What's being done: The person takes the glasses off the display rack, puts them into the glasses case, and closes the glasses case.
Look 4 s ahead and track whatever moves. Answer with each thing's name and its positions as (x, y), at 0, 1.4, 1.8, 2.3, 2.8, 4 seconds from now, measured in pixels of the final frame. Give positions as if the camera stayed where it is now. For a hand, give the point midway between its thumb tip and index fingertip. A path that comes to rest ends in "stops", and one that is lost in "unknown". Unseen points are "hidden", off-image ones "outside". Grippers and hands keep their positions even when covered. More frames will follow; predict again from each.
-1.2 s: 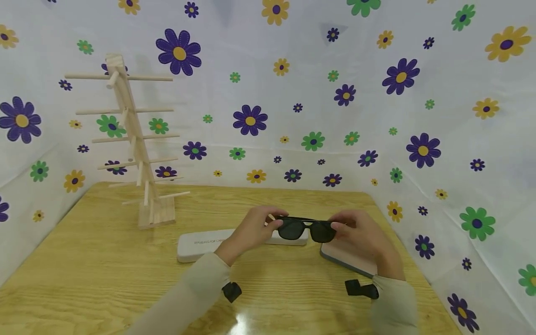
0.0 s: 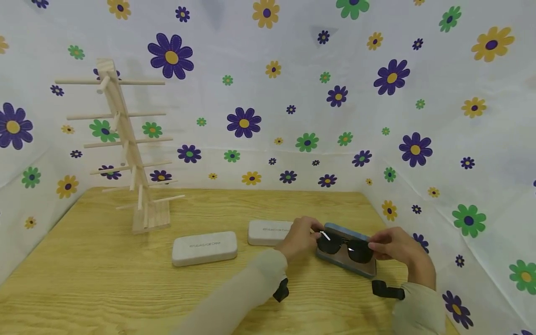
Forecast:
left hand: (321, 230) (325, 235) (324, 235) (329, 219) (331, 223) unknown
right hand: (368, 242) (370, 253) (371, 252) (386, 232) (377, 238) unknown

